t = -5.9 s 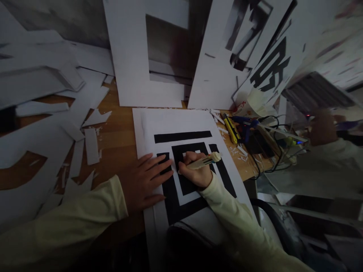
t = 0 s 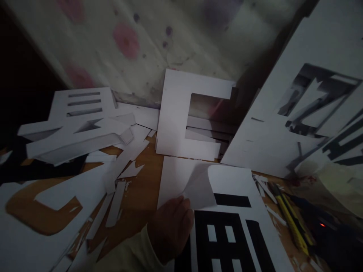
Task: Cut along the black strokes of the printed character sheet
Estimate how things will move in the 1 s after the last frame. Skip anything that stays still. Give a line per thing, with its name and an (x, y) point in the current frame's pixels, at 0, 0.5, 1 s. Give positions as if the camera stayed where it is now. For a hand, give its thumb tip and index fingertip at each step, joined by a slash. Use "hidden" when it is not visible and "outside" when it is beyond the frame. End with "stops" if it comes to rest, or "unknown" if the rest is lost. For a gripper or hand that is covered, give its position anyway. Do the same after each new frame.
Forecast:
left hand: (186, 217)/(192, 211) (182, 199)/(184, 192) (178, 206)/(184, 193)

